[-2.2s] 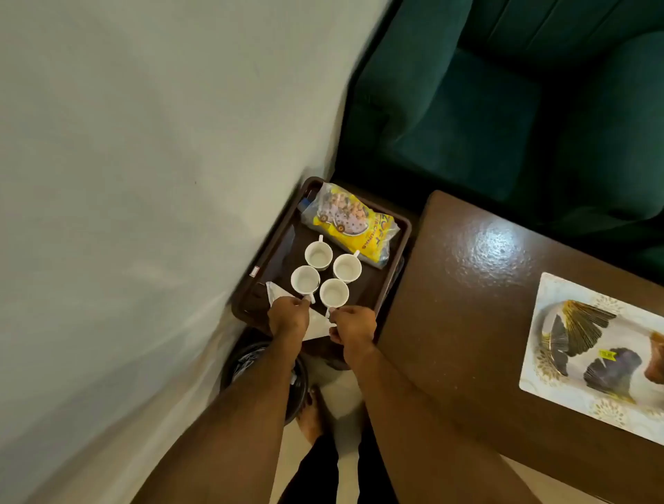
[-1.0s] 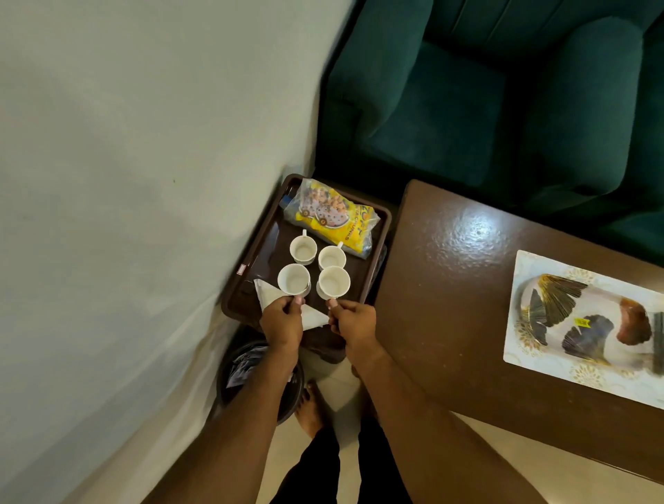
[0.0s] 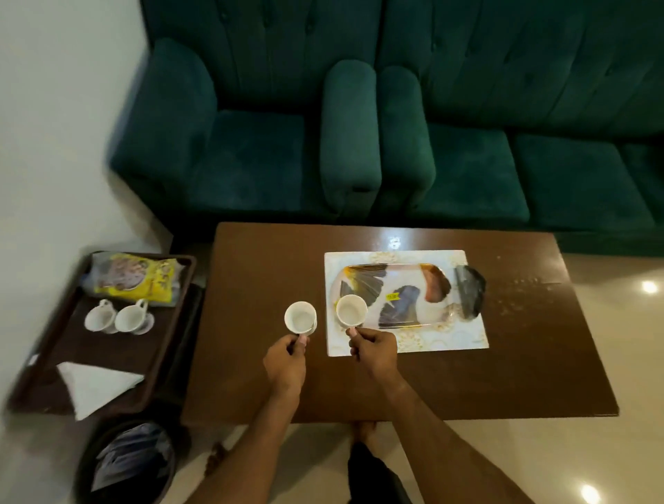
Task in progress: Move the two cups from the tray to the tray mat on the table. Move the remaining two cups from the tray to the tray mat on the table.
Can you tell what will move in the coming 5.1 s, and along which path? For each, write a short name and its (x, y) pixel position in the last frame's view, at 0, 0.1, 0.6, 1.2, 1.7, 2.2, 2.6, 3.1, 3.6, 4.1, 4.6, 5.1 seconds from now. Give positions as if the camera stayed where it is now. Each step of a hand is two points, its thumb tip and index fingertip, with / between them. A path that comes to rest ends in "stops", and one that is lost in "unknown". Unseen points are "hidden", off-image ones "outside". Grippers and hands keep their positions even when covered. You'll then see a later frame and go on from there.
white cup with floral print: (301, 318) (327, 316) (376, 309) stops
white cup with floral print: (351, 311) (376, 309) (415, 307) stops
left hand: (303, 339)/(308, 345) (332, 334)/(335, 339) (382, 322)/(384, 327) (383, 322)/(384, 327) (385, 321)/(383, 324) (354, 315)/(350, 314) (262, 318)/(257, 308) (121, 330)/(120, 323) (100, 318)/(107, 295) (82, 335)/(88, 322) (100, 336)/(106, 348) (102, 334)/(112, 338)
right hand: (352, 330)/(350, 332) (379, 327)/(376, 330) (419, 324)/(416, 326) (415, 322)/(412, 323) (417, 320)/(416, 321) (413, 311)/(419, 308) (314, 309)/(322, 300) (158, 312)/(163, 302) (151, 310)/(133, 299) (156, 312)/(148, 303) (141, 328)/(147, 329) (141, 325)/(142, 321)

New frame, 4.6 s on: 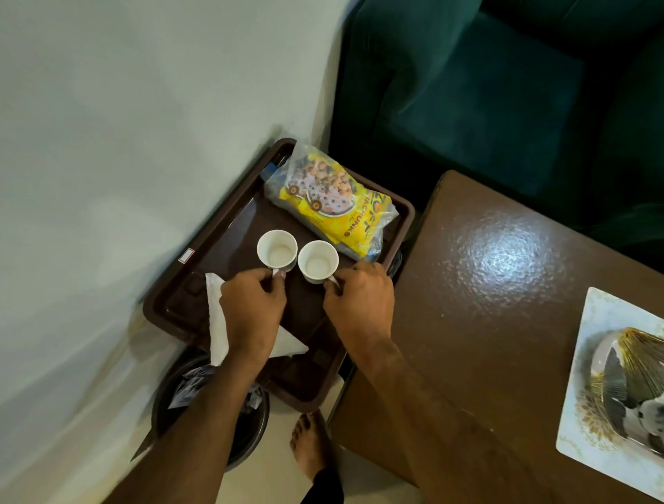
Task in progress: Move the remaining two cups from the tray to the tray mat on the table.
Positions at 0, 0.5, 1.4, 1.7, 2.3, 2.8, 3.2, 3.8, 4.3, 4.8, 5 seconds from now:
white cup with floral print: (277, 250) (289, 251) (596, 315) outside outside outside outside outside outside outside outside
white cup with floral print: (317, 261) (330, 259) (642, 329) outside outside outside outside outside outside outside outside
left hand: (278, 268)/(279, 289) (294, 274)/(300, 284) (607, 347)/(602, 361) outside outside outside outside outside outside outside outside
right hand: (332, 284)/(336, 287) (341, 283)/(342, 277) (646, 353)/(643, 351) outside outside outside outside outside outside stops

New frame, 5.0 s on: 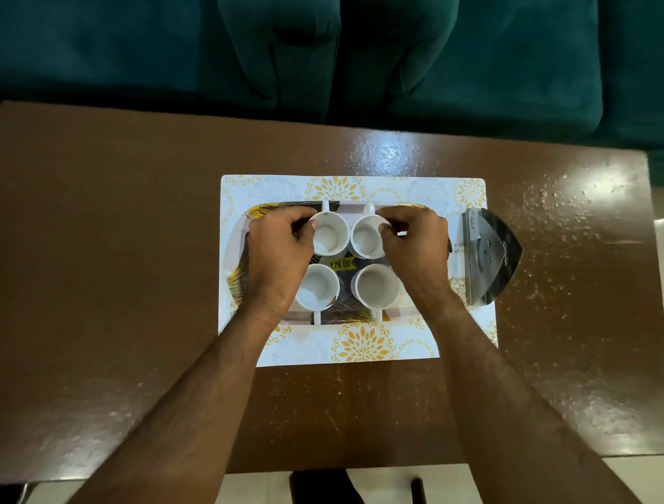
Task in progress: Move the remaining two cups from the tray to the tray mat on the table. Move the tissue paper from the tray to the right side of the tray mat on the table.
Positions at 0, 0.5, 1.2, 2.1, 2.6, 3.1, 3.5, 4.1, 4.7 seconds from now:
left hand: (315, 216)/(317, 208) (312, 215)/(313, 212) (93, 255)/(74, 225) outside outside outside outside outside outside
right hand: (387, 225)/(379, 212) (385, 227)/(381, 214) (154, 240)/(177, 192) outside outside outside outside outside outside

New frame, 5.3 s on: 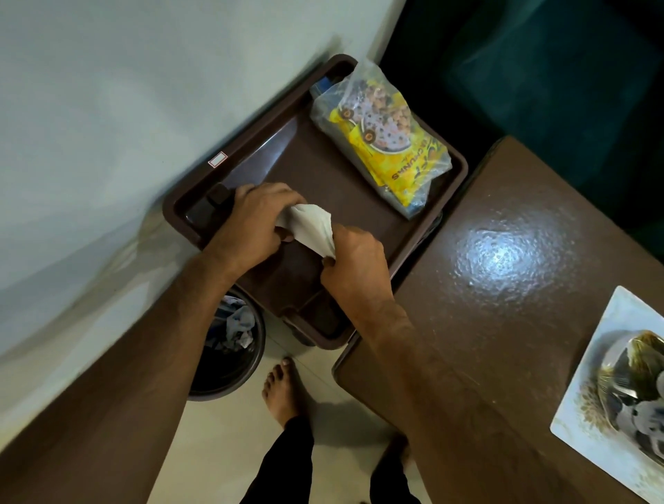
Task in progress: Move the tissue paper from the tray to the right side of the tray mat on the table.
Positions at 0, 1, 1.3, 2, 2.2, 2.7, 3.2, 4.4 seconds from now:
folded white tissue paper: (311, 225) (566, 278) outside outside outside outside outside outside
left hand: (288, 236)/(302, 204) (451, 250)/(447, 234) (573, 317)/(592, 290) outside outside outside outside outside
right hand: (332, 264)/(331, 244) (473, 283)/(508, 239) (591, 344)/(643, 312) outside outside outside outside outside

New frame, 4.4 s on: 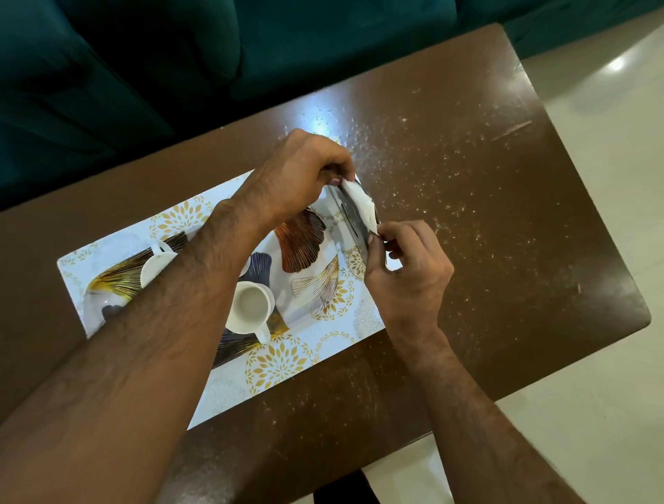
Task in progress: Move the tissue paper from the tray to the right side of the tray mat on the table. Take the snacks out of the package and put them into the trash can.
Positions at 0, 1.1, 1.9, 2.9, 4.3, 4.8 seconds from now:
folded white tissue paper: (361, 206) (373, 217) (369, 222) outside hidden hidden
left hand: (333, 173)/(349, 175) (327, 191)/(361, 179) (338, 201)/(356, 171) outside outside outside
right hand: (382, 234)/(383, 231) (371, 247)/(384, 227) (367, 246)/(390, 218) outside outside outside

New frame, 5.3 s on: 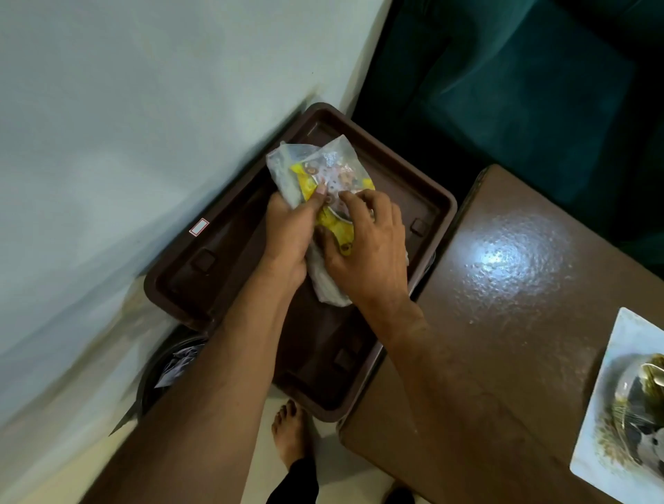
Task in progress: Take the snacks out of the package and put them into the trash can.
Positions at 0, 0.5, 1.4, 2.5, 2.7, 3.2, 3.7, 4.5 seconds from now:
clear zip bag with blue seal: (324, 203) (315, 198) (323, 218) (318, 238) (326, 218) (338, 199) (336, 170) (366, 301)
yellow snack packet: (334, 206) (332, 201) (342, 213) (344, 225) (355, 203) (348, 196) (327, 213) (312, 262)
left hand: (328, 191)/(322, 183) (296, 179)/(286, 170) (260, 207)/(248, 205) (306, 243)/(295, 227) (321, 238)/(309, 220) (313, 230)/(323, 224) (300, 240)/(313, 230) (254, 261)/(280, 252)
right hand: (322, 232)/(346, 195) (300, 237)/(345, 188) (370, 219)/(357, 215) (386, 199)/(380, 198) (399, 175)/(395, 173) (403, 157)/(388, 110) (414, 138)/(419, 86) (532, 173)/(516, 163)

